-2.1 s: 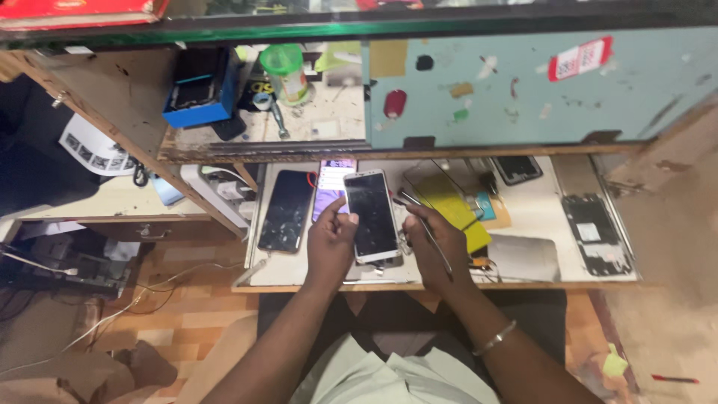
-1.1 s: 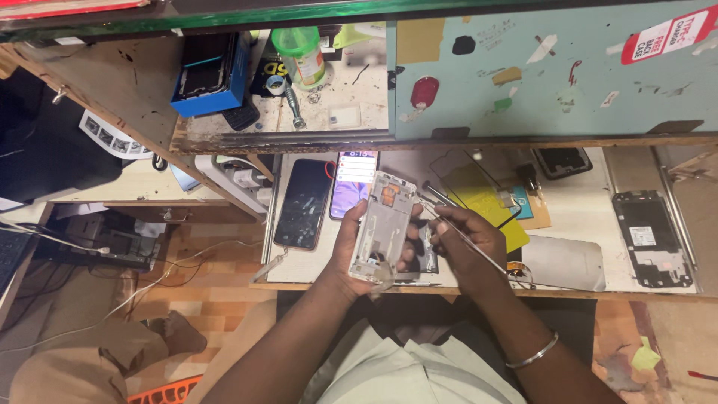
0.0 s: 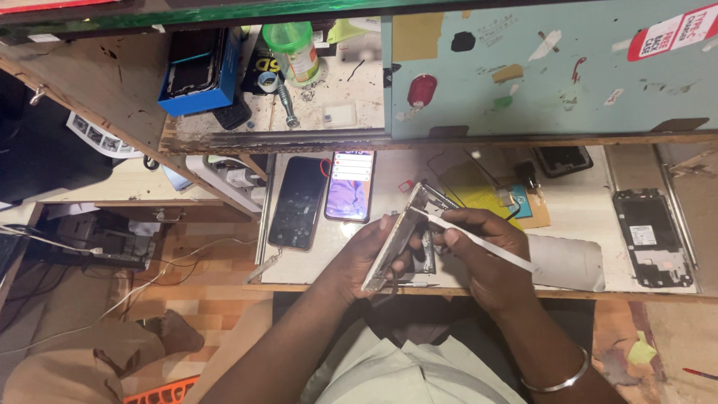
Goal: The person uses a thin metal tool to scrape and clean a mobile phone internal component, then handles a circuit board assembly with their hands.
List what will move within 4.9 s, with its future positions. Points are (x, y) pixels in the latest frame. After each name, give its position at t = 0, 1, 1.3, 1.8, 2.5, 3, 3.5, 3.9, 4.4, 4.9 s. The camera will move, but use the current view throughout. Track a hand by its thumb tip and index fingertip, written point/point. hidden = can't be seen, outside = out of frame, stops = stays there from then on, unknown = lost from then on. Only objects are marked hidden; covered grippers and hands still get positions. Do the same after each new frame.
white phone screen and frame assembly: (394, 239) (390, 235) (391, 243) (396, 238) (411, 244) (400, 253) (387, 256) (387, 256) (395, 226) (408, 214)
metal tweezers: (473, 239) (462, 247) (460, 240) (505, 236) (490, 237) (462, 238) (442, 251) (439, 249) (462, 267) (457, 269)
left hand: (381, 218)/(409, 229) (384, 208)/(415, 223) (399, 222)/(418, 239) (395, 217)/(416, 220) (402, 223)/(410, 209) (403, 240)/(416, 218) (385, 232)/(417, 217) (382, 232)/(415, 212) (414, 266)/(401, 199) (425, 249)/(395, 195)
right hand: (451, 236)/(448, 219) (431, 240)/(425, 226) (429, 235)/(421, 217) (481, 218)/(462, 215) (438, 234)/(447, 215) (415, 235)/(426, 215) (401, 235)/(412, 218) (397, 237)/(408, 219) (422, 255)/(434, 232) (423, 245)/(434, 226)

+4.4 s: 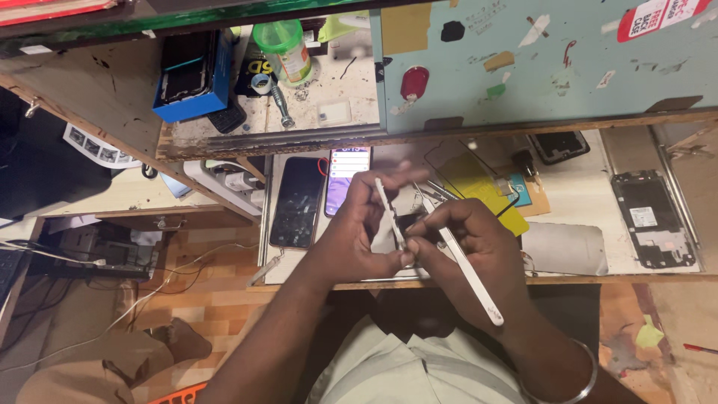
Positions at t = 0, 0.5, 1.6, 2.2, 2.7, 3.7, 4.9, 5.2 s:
white phone screen and frame assembly: (392, 219) (404, 206) (403, 209) (407, 211) (404, 212) (408, 207) (414, 202) (414, 201)
metal tweezers: (460, 256) (456, 259) (418, 247) (425, 249) (419, 249) (429, 236) (526, 275) (519, 268)
left hand: (412, 257)/(396, 191) (423, 240)/(389, 188) (419, 238)/(387, 186) (424, 241)/(397, 192) (428, 244)/(395, 196) (430, 240)/(390, 193) stops
right hand: (420, 246)/(431, 223) (421, 237)/(430, 217) (426, 237)/(417, 222) (425, 240)/(418, 225) (417, 235)/(416, 220) (431, 235)/(434, 214) (478, 257)/(479, 232) (471, 251)/(470, 227)

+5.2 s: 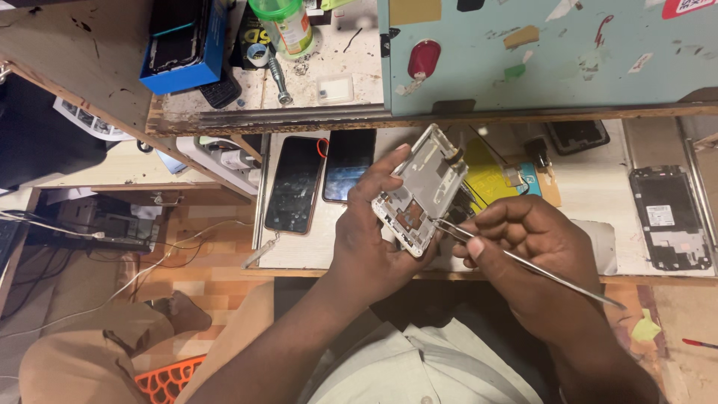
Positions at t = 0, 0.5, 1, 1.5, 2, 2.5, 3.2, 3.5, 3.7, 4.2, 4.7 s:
white phone screen and frame assembly: (421, 191) (420, 187) (409, 182) (397, 206) (408, 220) (411, 230) (411, 229) (411, 230) (412, 231) (412, 230) (414, 236)
metal tweezers: (530, 266) (495, 281) (528, 259) (522, 240) (491, 209) (489, 209) (504, 212) (509, 210) stops
left hand: (440, 234)/(395, 180) (443, 235)/(389, 177) (407, 213)/(359, 144) (349, 168)/(417, 171) (391, 190)/(439, 202) (398, 197)/(442, 217) (397, 212)/(442, 218) (398, 215)/(443, 215) (399, 218)/(443, 212) (402, 220)/(441, 216) (407, 226)/(446, 225)
right hand: (479, 245)/(479, 220) (449, 249)/(458, 232) (480, 239)/(485, 210) (473, 227)/(475, 202) (447, 210)/(455, 186) (445, 210)/(450, 185) (455, 215)/(457, 199) (457, 214)/(458, 198) (455, 217)/(456, 200) (453, 221)/(454, 208) (454, 226)/(456, 217)

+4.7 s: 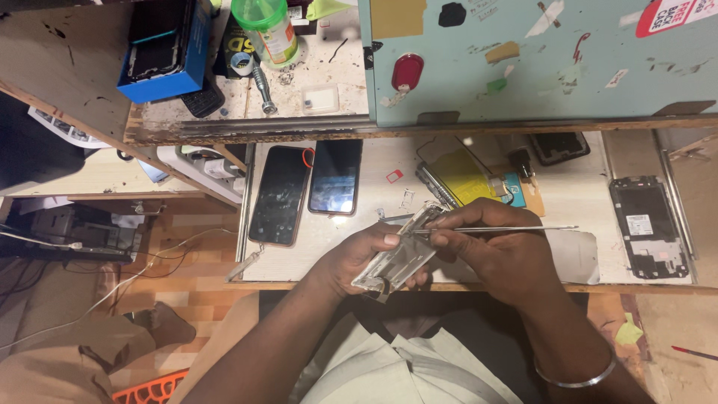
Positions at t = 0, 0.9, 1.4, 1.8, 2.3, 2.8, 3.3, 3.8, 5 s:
white phone screen and frame assembly: (401, 250) (404, 255) (404, 257) (403, 255) (406, 235) (409, 208) stops
metal tweezers: (497, 229) (500, 230) (500, 230) (502, 234) (500, 212) (506, 218) (545, 214) (470, 222) (585, 79)
small gold button strip: hidden hidden hidden hidden hidden (429, 225) (407, 224) (421, 233) hidden
left hand: (394, 239)/(433, 237) (397, 257)/(430, 259) (397, 259)/(434, 257) (392, 247)/(431, 255) (395, 211)/(412, 209) (432, 245)/(432, 239) (419, 239)/(424, 235) (422, 249)/(414, 240) (421, 238)/(421, 247)
right hand: (441, 240)/(442, 231) (449, 247)/(451, 242) (449, 249)/(452, 244) (452, 258)/(453, 253) (474, 209)/(471, 214) (474, 216)/(469, 216) (531, 192)/(502, 222) (439, 246)/(438, 235) (539, 46)/(577, 10)

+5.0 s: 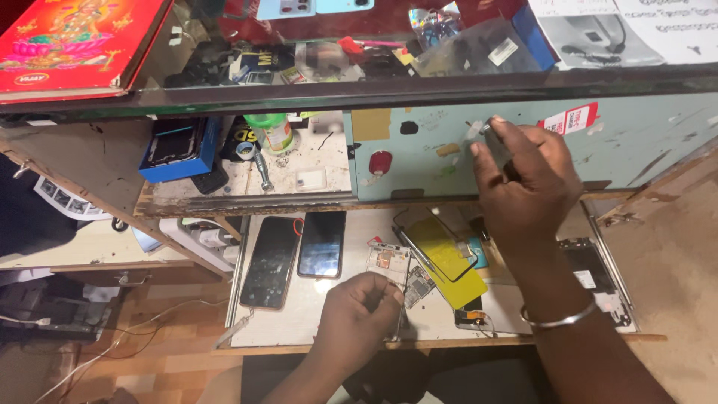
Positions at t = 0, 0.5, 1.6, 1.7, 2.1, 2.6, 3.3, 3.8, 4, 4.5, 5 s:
metal tweezers: (510, 172) (483, 165) (503, 164) (499, 162) (460, 161) (446, 163) (479, 160) (469, 163) (476, 147) (543, 146) (488, 243)
left hand: (400, 295)/(400, 303) (404, 303)/(403, 308) (405, 304)/(404, 313) (406, 306)/(404, 311) (394, 300)/(396, 307) (398, 302)/(400, 305) (389, 290)/(390, 295) (392, 284)/(393, 292) (394, 286)/(395, 292) (392, 280)/(392, 287) (414, 246)/(415, 248)
right hand: (477, 147)/(498, 128) (468, 144)/(479, 137) (476, 136)/(485, 138) (471, 140)/(486, 137) (487, 140)/(490, 137) (505, 150)/(495, 149) (506, 138)/(506, 132) (469, 138)/(487, 132) (476, 129)/(486, 142) (483, 165)/(483, 161) (440, 255)/(432, 252)

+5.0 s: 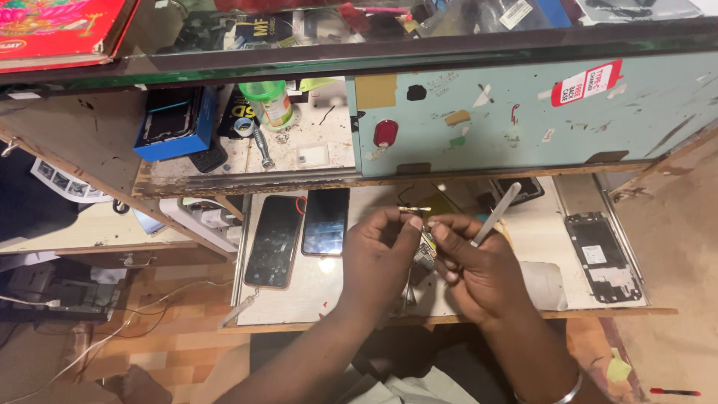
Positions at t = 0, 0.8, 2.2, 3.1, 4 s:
metal tweezers: (494, 217) (492, 217) (479, 218) (493, 187) (554, 96)
small gold button strip: (414, 209) (413, 220) (409, 222) (448, 176) (502, 89)
left hand: (418, 221)/(418, 224) (417, 232)/(418, 230) (415, 232)/(415, 233) (417, 245)/(415, 239) (423, 275)/(422, 272)
right hand: (444, 231)/(435, 228) (442, 228)/(434, 223) (432, 236)/(428, 235) (465, 186)/(468, 189) (517, 98)/(542, 98)

